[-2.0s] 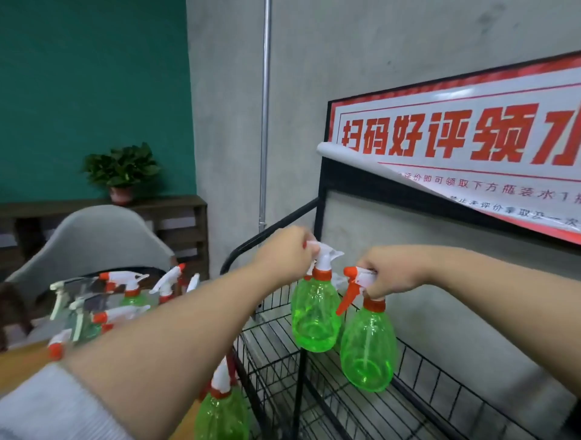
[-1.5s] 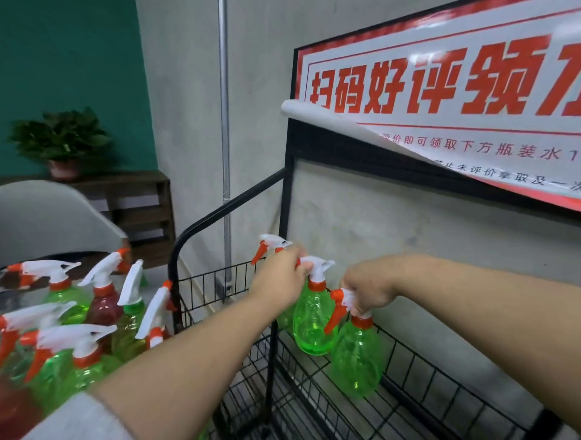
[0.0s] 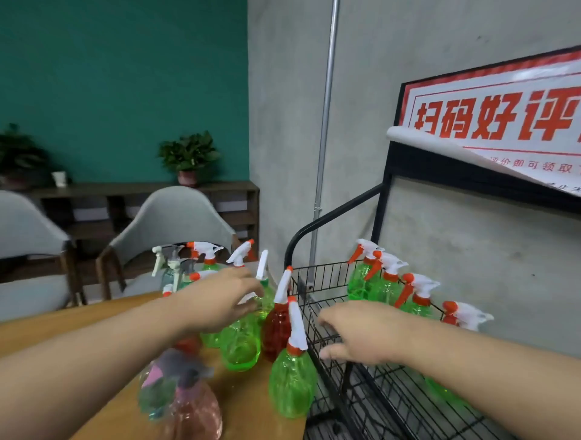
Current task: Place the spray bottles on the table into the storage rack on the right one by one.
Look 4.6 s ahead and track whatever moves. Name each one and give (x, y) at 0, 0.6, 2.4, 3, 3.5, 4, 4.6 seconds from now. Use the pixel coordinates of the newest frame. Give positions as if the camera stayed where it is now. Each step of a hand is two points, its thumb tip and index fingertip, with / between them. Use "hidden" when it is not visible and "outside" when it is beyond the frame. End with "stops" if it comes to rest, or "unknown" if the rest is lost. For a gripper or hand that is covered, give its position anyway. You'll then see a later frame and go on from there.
green spray bottle with orange trigger: (292, 377) (289, 378) (504, 407) (506, 407) (508, 408) (507, 414) (507, 414)
blue spray bottle with blue trigger: (156, 392) (145, 389) (357, 289) (363, 294) (369, 290) (357, 282) (357, 282)
left hand: (261, 300)/(266, 291) (147, 327)/(148, 300) (339, 246)/(337, 245) (343, 256)/(343, 260) (345, 253)/(345, 257) (343, 261)/(335, 240) (217, 292)/(221, 249)
right hand: (318, 352)/(319, 322) (291, 328)/(295, 326) (502, 352)/(490, 340) unknown

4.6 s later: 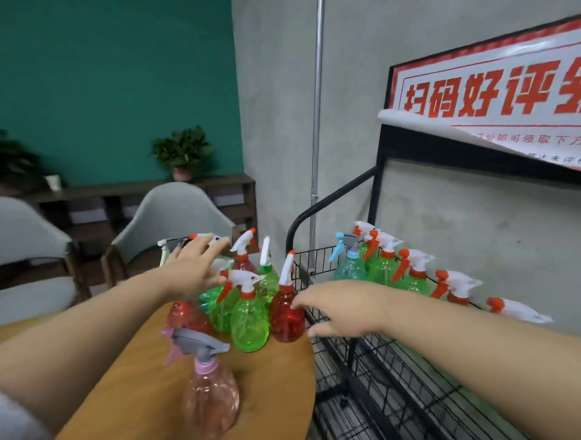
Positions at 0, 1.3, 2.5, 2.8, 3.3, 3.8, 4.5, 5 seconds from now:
pink spray bottle with grey head: (211, 395) (319, 321) (380, 295) (372, 291) stops
green spray bottle with orange trigger: (249, 319) (248, 306) (358, 298) (387, 314) (405, 323) stops
left hand: (226, 277)/(226, 237) (262, 247)/(268, 248) (354, 250)/(364, 242) (386, 267)/(400, 262) (406, 275)/(411, 272) (379, 285)/(380, 271) (214, 315)/(234, 282) (200, 274)/(208, 266)
right hand: (305, 332)/(287, 303) (330, 278)/(336, 272) (376, 261)/(372, 254) (408, 259)/(397, 250) (404, 253)/(397, 246) (386, 252)/(376, 245) (281, 281)/(271, 255) (272, 281)/(281, 278)

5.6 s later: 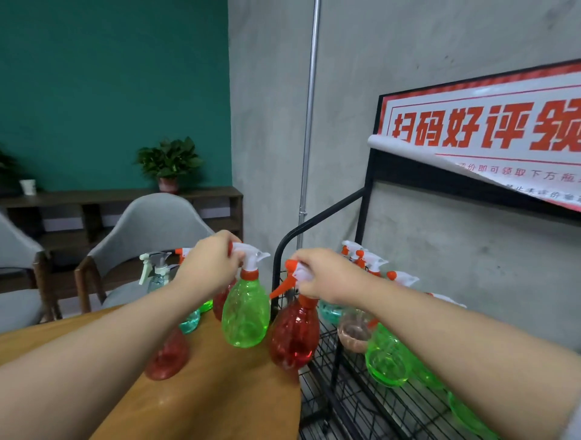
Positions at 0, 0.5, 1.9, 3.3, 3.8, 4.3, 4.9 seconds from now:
dark red spray bottle: (294, 329) (377, 331) (425, 388) (430, 385) stops
green spray bottle with orange trigger: (246, 308) (309, 289) (339, 310) (483, 426) outside outside hidden
left hand: (236, 246)/(238, 242) (297, 222)/(293, 216) (325, 251)/(325, 245) (471, 351)/(470, 337) (524, 394)/(502, 375) (449, 386)/(448, 360) (214, 325)/(223, 286)
right hand: (300, 275)/(294, 275) (395, 271)/(392, 262) (435, 332)/(431, 330) (447, 252)/(437, 263) (445, 252)/(436, 263) (403, 300)/(390, 307) (257, 297)/(231, 271)

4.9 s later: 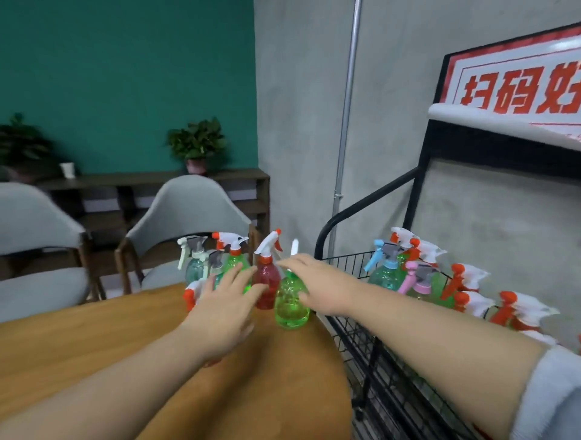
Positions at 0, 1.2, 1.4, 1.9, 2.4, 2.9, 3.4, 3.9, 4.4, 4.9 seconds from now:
red spray bottle with white head: (204, 331) (203, 332) (203, 332) (222, 314) (333, 249) (355, 252) (348, 278) (347, 280) (347, 280) (331, 261)
green spray bottle with green trigger: (292, 298) (293, 326) (293, 326) (316, 321) (373, 275) (382, 273) (380, 292) (373, 310) (370, 309) (365, 307)
left hand: (258, 317)/(266, 276) (195, 287)/(199, 282) (200, 283)/(200, 278) (218, 273)/(213, 274) (325, 213)/(327, 211) (351, 226)/(356, 223) (347, 246)/(346, 237) (342, 246)/(336, 228) (338, 245)/(331, 224) (300, 273)/(290, 247)
right hand: (303, 289)/(275, 260) (290, 287)/(277, 273) (292, 309)/(283, 280) (321, 283)/(331, 277) (389, 228)/(416, 224) (397, 239)/(404, 234) (387, 262)/(390, 264) (378, 270)/(379, 268) (377, 268)/(367, 259) (332, 290)/(303, 250)

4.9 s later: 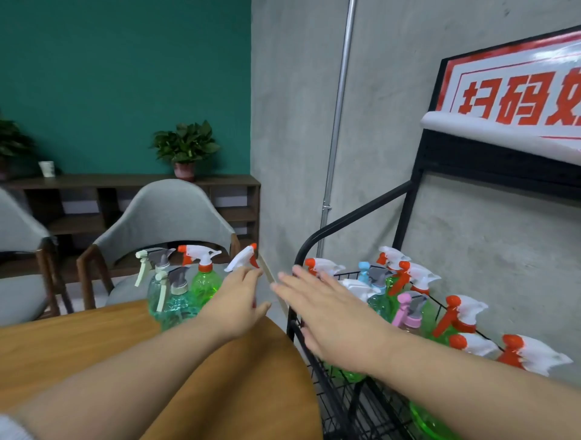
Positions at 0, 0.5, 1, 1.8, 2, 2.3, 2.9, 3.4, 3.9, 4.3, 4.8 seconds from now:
teal spray bottle with pale trigger: (179, 306) (179, 306) (170, 317) (169, 317) (169, 320) (178, 315) (282, 311) (381, 350) (390, 365) (393, 381) (387, 396)
red spray bottle with white head: (243, 265) (243, 265) (243, 265) (230, 310) (229, 316) (230, 344) (349, 391) outside outside outside outside
left hand: (272, 298)/(264, 266) (162, 290)/(167, 251) (172, 270)/(175, 273) (168, 278)/(176, 263) (168, 278)/(176, 265) (181, 271)/(186, 261) (282, 228)/(279, 224) (369, 255)/(367, 244) (387, 284)/(390, 283) (393, 309)/(391, 293) (390, 332)/(387, 319)
right hand: (305, 325)/(271, 274) (256, 298)/(231, 280) (255, 277)/(248, 278) (234, 284)/(234, 273) (227, 282)/(230, 273) (245, 283)/(252, 279) (358, 254)/(374, 246) (488, 325)/(506, 308) (461, 366)/(451, 336) (455, 392)/(455, 372) (446, 400)/(430, 368)

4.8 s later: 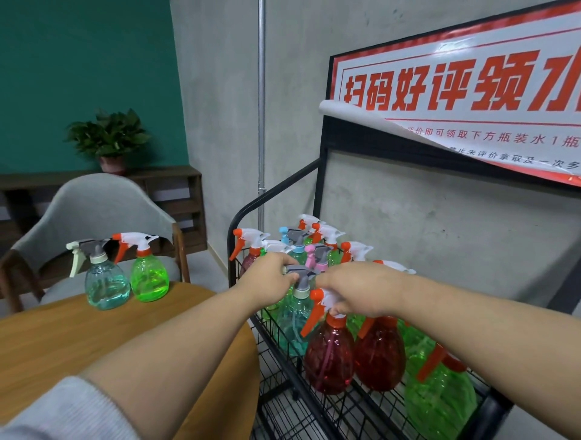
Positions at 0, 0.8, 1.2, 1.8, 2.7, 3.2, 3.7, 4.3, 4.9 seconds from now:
teal spray bottle with pale trigger: (299, 319) (288, 328) (288, 328) (288, 328) (288, 328) (288, 328) (288, 328) (288, 328) hidden
teal spray bottle with pale trigger: (107, 282) (107, 282) (107, 282) (107, 282) (100, 305) (166, 309) (316, 322) (365, 343) (362, 387)
green spray bottle with orange trigger: (149, 275) (149, 275) (149, 275) (149, 275) (140, 311) (216, 352) (413, 371) (453, 403) (431, 389)
left hand: (297, 272)/(297, 265) (177, 266)/(181, 244) (103, 266)/(91, 238) (83, 264)/(82, 234) (81, 248)/(89, 232) (145, 213)/(161, 192) (304, 218)/(316, 194) (362, 253)/(368, 229) (368, 306)/(377, 287)
right hand: (329, 306)/(321, 289) (184, 283)/(181, 278) (141, 271)/(131, 248) (130, 267)/(128, 216) (119, 259)/(118, 257) (199, 268)/(192, 251) (403, 272)/(438, 253) (447, 313)/(469, 302) (431, 313)/(423, 289)

